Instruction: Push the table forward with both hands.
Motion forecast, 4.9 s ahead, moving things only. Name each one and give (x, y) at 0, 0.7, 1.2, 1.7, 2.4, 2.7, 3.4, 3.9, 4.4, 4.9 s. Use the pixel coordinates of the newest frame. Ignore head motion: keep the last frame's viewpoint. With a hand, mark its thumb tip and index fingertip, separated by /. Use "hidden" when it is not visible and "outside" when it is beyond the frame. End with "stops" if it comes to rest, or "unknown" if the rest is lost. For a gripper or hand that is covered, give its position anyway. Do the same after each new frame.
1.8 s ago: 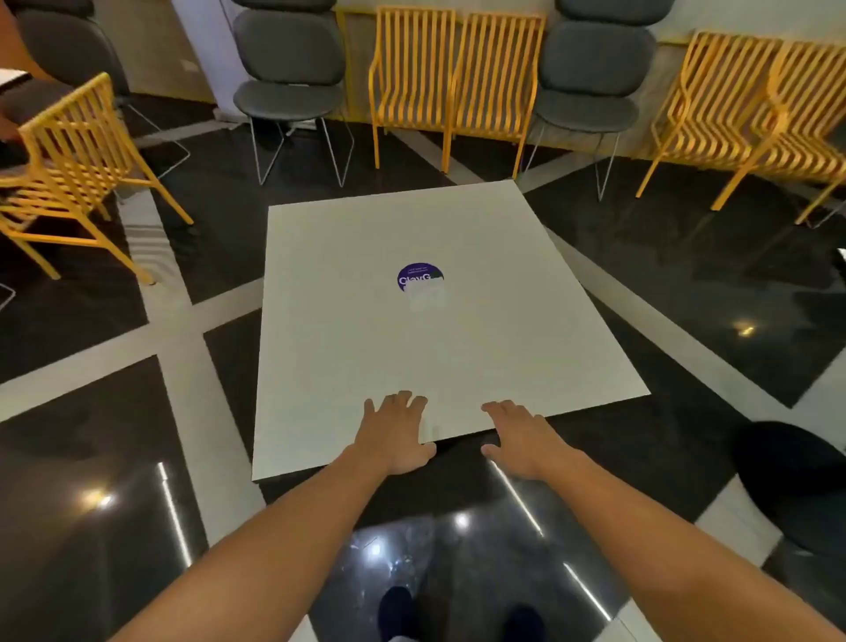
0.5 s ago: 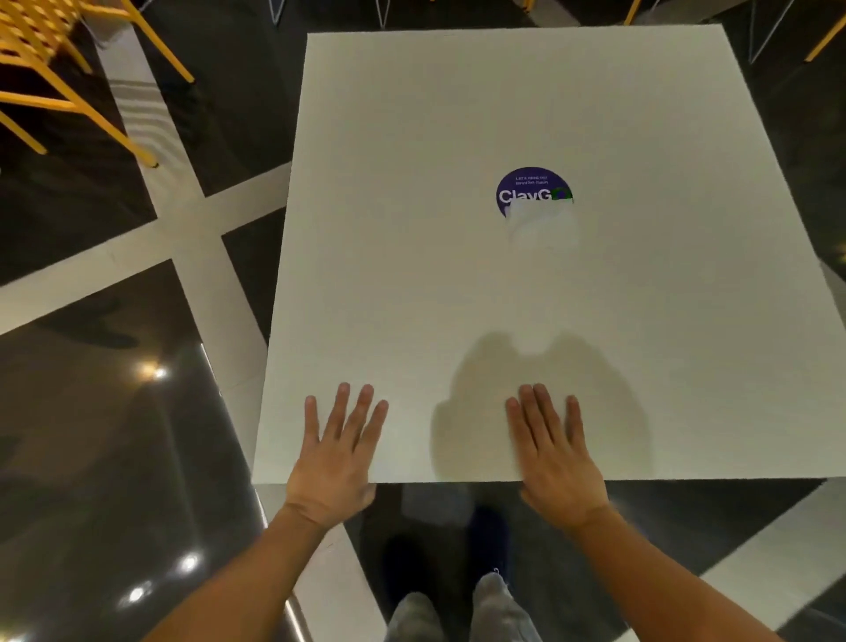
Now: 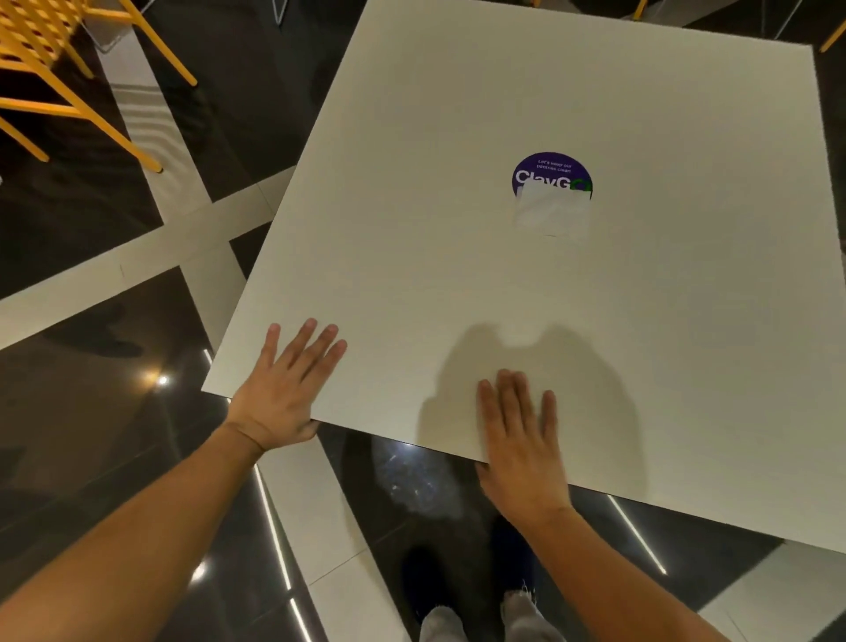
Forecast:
white square table with purple sticker: (553, 195) (574, 186) (585, 182) (572, 181) (571, 173) (571, 173) (571, 173) (571, 173) (571, 173) (576, 185)
left hand: (318, 431)/(335, 342) (356, 463)/(378, 365) (392, 470)/(415, 371) (360, 428)/(381, 334) (418, 361)/(431, 311) (408, 291)/(438, 249) (348, 214)/(409, 198) (318, 231)/(391, 214) (320, 145)/(393, 120) (333, 111)/(405, 103)
right hand: (484, 468)/(491, 384) (692, 470)/(699, 394) (757, 454)/(748, 376) (704, 464)/(707, 380) (518, 451)/(573, 352) (485, 384)/(557, 313) (338, 300)/(435, 305) (289, 283)/(382, 303) (304, 211)/(368, 225) (307, 250)/(377, 241)

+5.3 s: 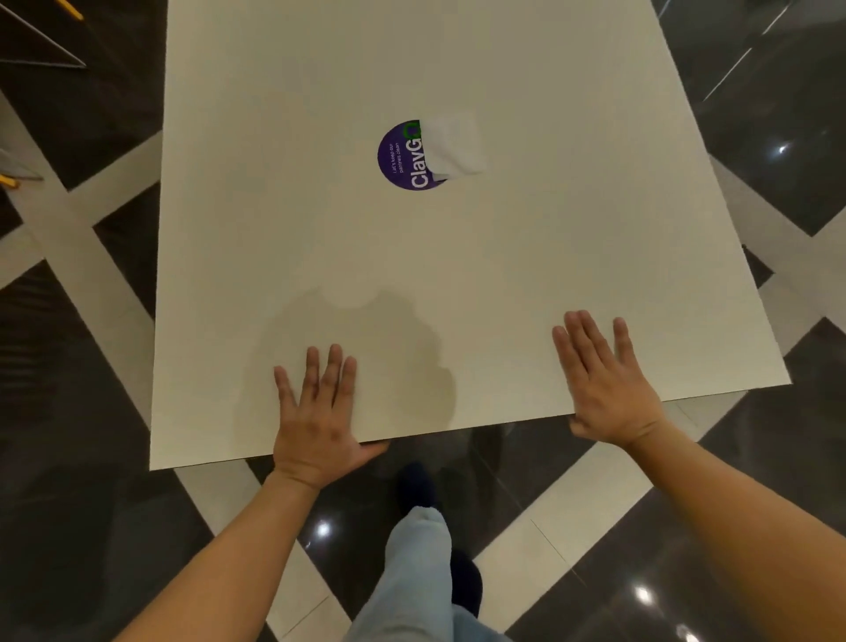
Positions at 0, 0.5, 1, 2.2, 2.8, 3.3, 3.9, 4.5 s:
white square table with purple sticker: (422, 156) (399, 117) (407, 73) outside outside outside outside outside
left hand: (390, 441)/(347, 363) (307, 359)/(279, 281) (320, 304)/(294, 229) (320, 170)/(302, 105) (334, 115)/(315, 56) (335, 78)/(319, 16) (349, 32)/outside (356, 4)/outside
right hand: (574, 417)/(564, 328) (463, 373)/(487, 296) (479, 303)/(498, 243) (478, 203)/(489, 125) (481, 147)/(495, 69) (478, 110)/(491, 34) (491, 67)/outside (494, 35)/outside

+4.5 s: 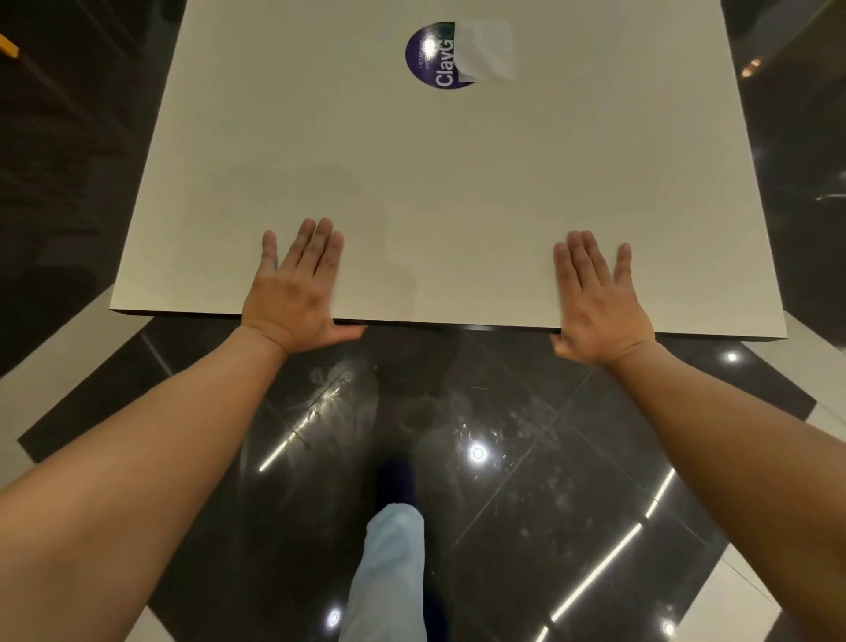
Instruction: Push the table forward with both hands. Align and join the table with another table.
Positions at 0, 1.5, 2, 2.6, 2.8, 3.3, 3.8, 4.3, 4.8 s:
white square table with purple sticker: (452, 70) (448, 54) (448, 54) (448, 54) (448, 54) (448, 54) (448, 54) (430, 80) (429, 83)
left hand: (364, 331)/(333, 237) (712, 266)/(635, 179) outside/(781, 107) outside outside outside outside/(716, 44) (728, 126)/(686, 140) (691, 133)/(684, 132)
right hand: (557, 342)/(565, 255) (754, 299)/(783, 193) outside outside outside outside outside outside outside

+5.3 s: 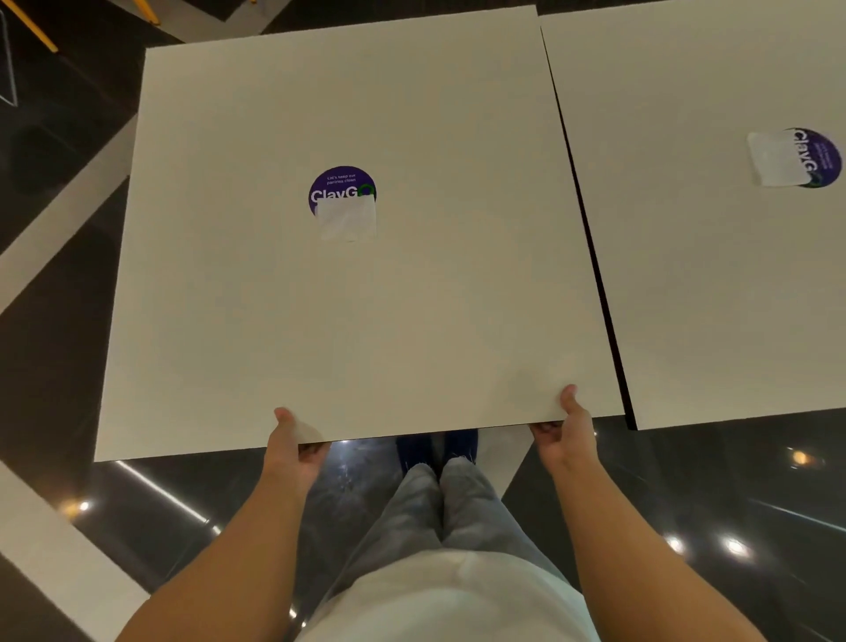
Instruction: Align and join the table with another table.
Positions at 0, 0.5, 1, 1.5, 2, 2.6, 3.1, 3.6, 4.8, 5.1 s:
white square table with purple sticker: (342, 199) (347, 216) stops
left hand: (288, 402)/(308, 410) (295, 427)/(315, 435) (297, 427)/(316, 436) (384, 487)/(366, 514) (218, 421)/(179, 373) (3, 435)/outside outside (50, 234)/(94, 183) (133, 208)/(190, 198) (109, 221)/(161, 217)
right hand: (560, 384)/(550, 393) (569, 403)/(560, 412) (572, 403)/(567, 413) (482, 453)/(511, 502) (280, 416)/(303, 346) (85, 402)/(137, 334) (61, 301)/(122, 254) (98, 266)/(166, 242) (139, 259)/(179, 238) (89, 287)/(128, 284)

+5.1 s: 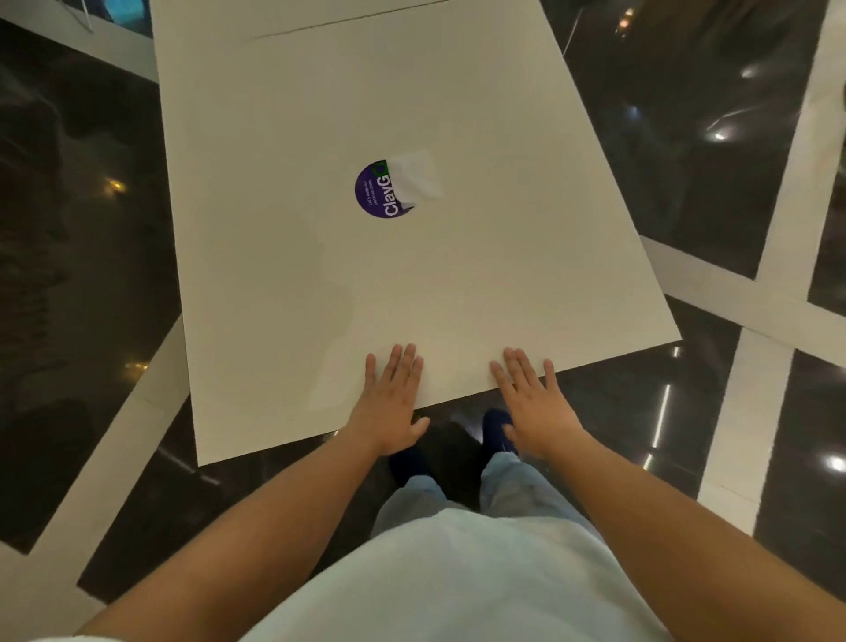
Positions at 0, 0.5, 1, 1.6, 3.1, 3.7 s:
left hand: (428, 416)/(417, 354) (562, 365)/(522, 313) (655, 278)/(594, 249) (652, 171)/(585, 162) (567, 118)/(531, 114) (564, 104)/(527, 99)
right hand: (503, 420)/(499, 357) (624, 376)/(622, 311) (697, 296)/(680, 237) (650, 140)/(619, 87) (529, 26)/(508, 42) (530, 17)/(506, 36)

